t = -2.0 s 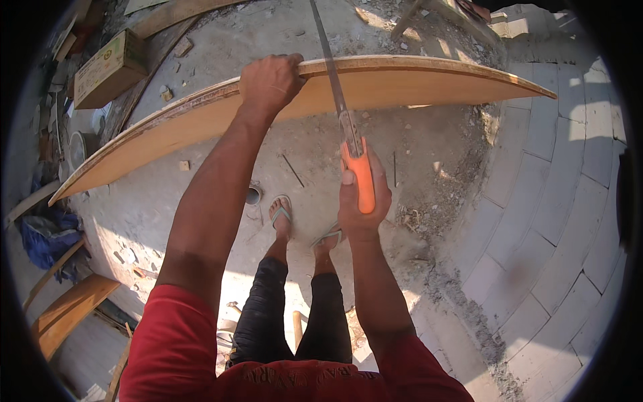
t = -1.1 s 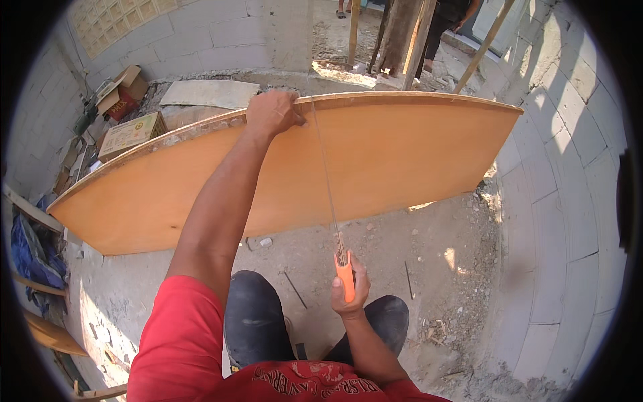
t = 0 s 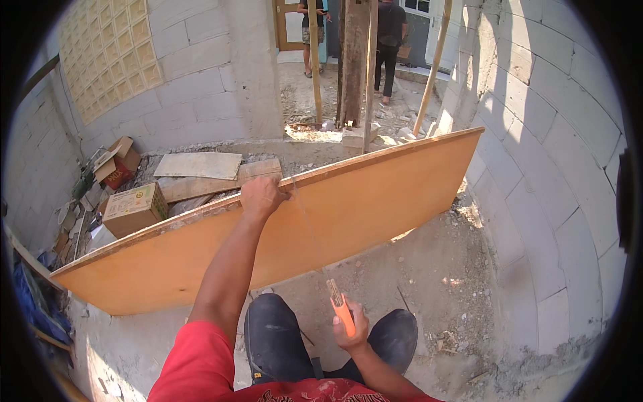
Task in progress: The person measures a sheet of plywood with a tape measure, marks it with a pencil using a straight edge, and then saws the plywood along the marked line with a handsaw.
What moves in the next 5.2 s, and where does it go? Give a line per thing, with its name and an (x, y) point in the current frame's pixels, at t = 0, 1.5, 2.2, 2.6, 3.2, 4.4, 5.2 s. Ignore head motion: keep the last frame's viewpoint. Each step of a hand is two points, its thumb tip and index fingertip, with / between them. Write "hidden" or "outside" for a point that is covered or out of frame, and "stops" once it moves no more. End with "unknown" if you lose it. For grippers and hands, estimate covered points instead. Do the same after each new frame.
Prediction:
large plywood sheet: (286, 233) (282, 249) (298, 244) (300, 254) (287, 243) (282, 229) (311, 278)
handsaw with orange handle: (325, 271) (316, 253) (316, 230) (317, 244) (332, 273) (384, 244) (452, 320)
left hand: (295, 193)/(277, 185) (297, 209)/(281, 198) (298, 204)/(281, 194) (299, 221)/(282, 208) (296, 211)/(278, 201) (285, 190)/(271, 179) (244, 323)/(266, 325)
right hand: (335, 299)/(343, 279) (329, 288)/(336, 270) (329, 272)/(337, 253) (328, 286)/(336, 269) (340, 328)/(348, 311) (399, 351)/(412, 319) (442, 330)/(450, 332)

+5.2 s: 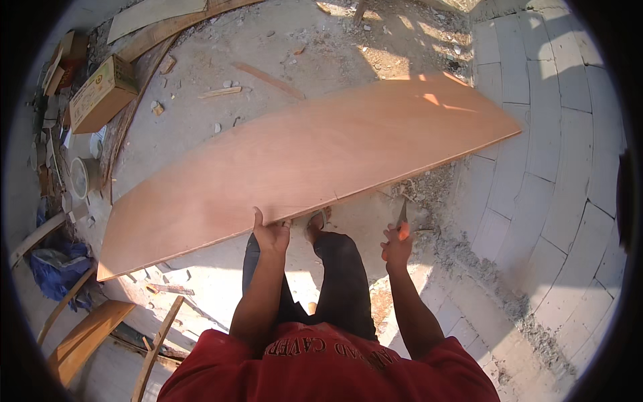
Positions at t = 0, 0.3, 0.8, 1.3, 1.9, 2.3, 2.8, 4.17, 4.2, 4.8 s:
large plywood sheet: (301, 156) (286, 176) (251, 182) (248, 138) (248, 138) (248, 138) (248, 138) (248, 138) (248, 138) (275, 162)
handsaw with orange handle: (403, 219) (390, 276) (380, 281) (368, 271) (296, 293) (288, 254) hidden (251, 147) (260, 146) (264, 153)
left hand: (253, 207)/(267, 199) (277, 232)/(282, 227) (251, 224)/(260, 219) (254, 284)/(257, 284) (250, 364)/(248, 358) (137, 359)/(139, 350) (332, 302)/(337, 302) (351, 139)/(354, 138) (341, 147)/(345, 147) (307, 200)/(312, 199)
right hand: (393, 226)/(399, 224) (376, 291)/(388, 286) (371, 303)/(378, 294) (355, 297)/(368, 286) (304, 331)/(322, 305) (295, 295)/(321, 269) (87, 16)/(88, 6) (255, 112)/(250, 114) (260, 113)/(255, 116) (265, 129)/(260, 132)

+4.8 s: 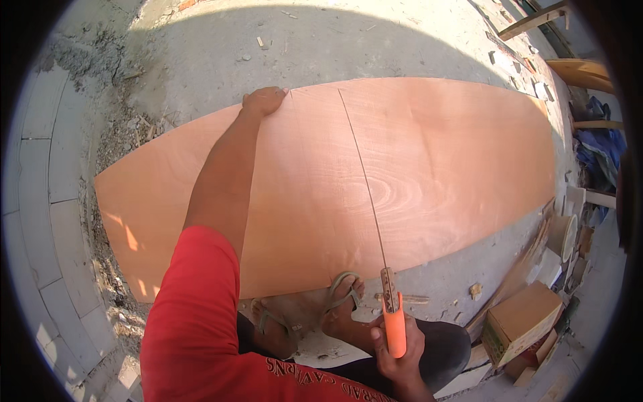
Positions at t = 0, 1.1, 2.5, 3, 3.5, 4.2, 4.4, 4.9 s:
large plywood sheet: (342, 176) (326, 177) (303, 214) (298, 215) (293, 262) (312, 196) (306, 182) (307, 173)
handsaw with orange handle: (382, 251) (291, 183) (271, 207) (282, 314) (307, 396) (289, 161) (284, 205) (290, 183)
left hand: (285, 88)/(275, 89) (271, 78)/(262, 82) (261, 86)/(250, 94) (262, 70)/(261, 91) (241, 72)/(217, 110) (262, 67)/(251, 91) (255, 72)/(250, 89) (262, 82)/(255, 96)
right hand: (373, 330)/(385, 318) (294, 230)/(313, 203) (278, 262)/(302, 231) (300, 382)/(338, 358) outside (293, 224)/(314, 196) (289, 246)/(304, 218) (293, 229)/(309, 206)

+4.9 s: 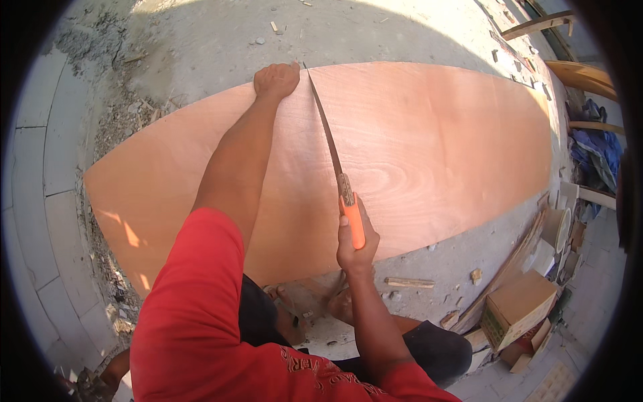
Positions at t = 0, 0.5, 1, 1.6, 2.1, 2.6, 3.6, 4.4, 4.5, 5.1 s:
large plywood sheet: (337, 161) (341, 171) (331, 170) (327, 176) (339, 173) (343, 170) (334, 177) (328, 168) (329, 167) (335, 170)
handsaw with orange handle: (338, 169) (327, 134) (345, 185) (334, 190) (340, 165) (335, 152) (336, 199) (336, 194) (327, 167) (340, 186)
left hand: (297, 68)/(285, 82) (295, 65)/(283, 79) (294, 70)/(283, 82) (292, 67)/(278, 81) (306, 67)/(292, 83) (302, 76)/(291, 80) (298, 76)/(287, 81) (301, 74)/(288, 80) (299, 72)/(285, 77) (315, 83)/(296, 83)
right hand: (341, 215)/(356, 192) (334, 179)/(346, 156) (353, 215)/(363, 191) (342, 224)/(352, 201) (351, 218)/(359, 196) (342, 203)/(350, 182) (343, 237)/(353, 214) (343, 232)/(353, 209) (337, 210)/(345, 189) (345, 236)/(353, 216)

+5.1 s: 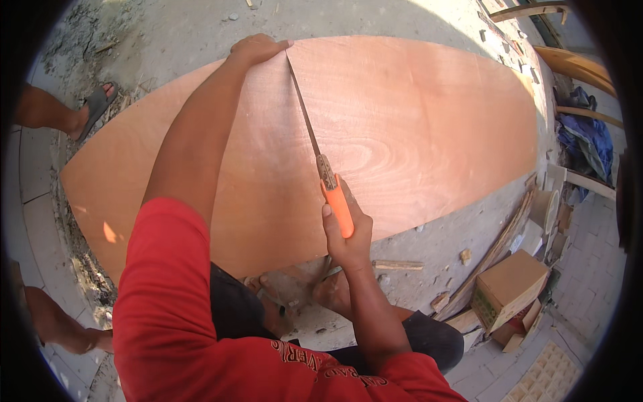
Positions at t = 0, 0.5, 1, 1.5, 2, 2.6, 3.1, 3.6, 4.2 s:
large plywood sheet: (313, 141) (316, 135) (327, 144) (321, 151) (318, 146) (322, 151) (318, 144) (324, 143) (313, 140)
handsaw with orange handle: (318, 154) (335, 163) (330, 134) (319, 139) (338, 178) (323, 139) (334, 174) (336, 147) (344, 207)
left hand: (290, 46)/(269, 49) (296, 37)/(273, 40) (297, 44)/(275, 46) (300, 47)/(278, 52) (302, 35)/(270, 39) (306, 45)/(276, 49) (303, 32)/(272, 37) (303, 37)/(273, 41) (303, 24)/(277, 32)
right hand: (328, 212)/(336, 188) (345, 213)/(356, 183) (339, 191)/(346, 166) (327, 182)/(341, 154) (346, 213)/(358, 184) (336, 192)/(347, 168) (344, 209)/(355, 181) (348, 205)/(354, 182) (355, 229)/(364, 202)

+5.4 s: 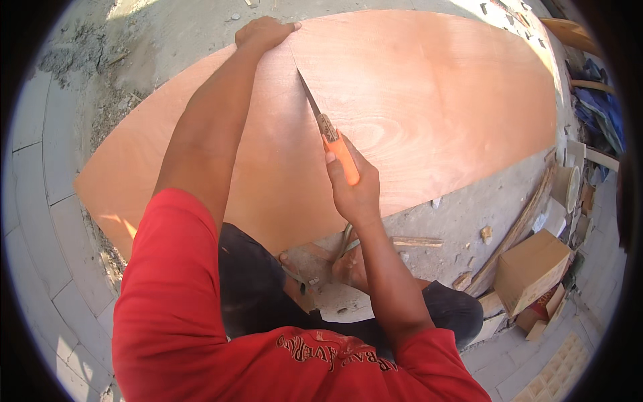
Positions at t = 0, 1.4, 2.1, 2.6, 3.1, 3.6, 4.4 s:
large plywood sheet: (330, 123) (329, 111) (329, 104) (336, 113) (323, 122) (310, 108) (349, 88)
handsaw with orange handle: (320, 117) (336, 142) (336, 149) (335, 138) (344, 197) (342, 204) (345, 122)
left hand: (297, 25)/(274, 26) (292, 13)/(265, 18) (298, 8)/(272, 12) (305, 9)/(275, 14) (297, 23)/(267, 27) (282, 13)/(253, 17) outside
right hand: (339, 167)/(345, 146) (351, 197)/(355, 177) (351, 201)/(353, 186) (351, 185)/(351, 171) (355, 232)/(358, 213) (348, 237)/(351, 216) (345, 165)/(354, 143)

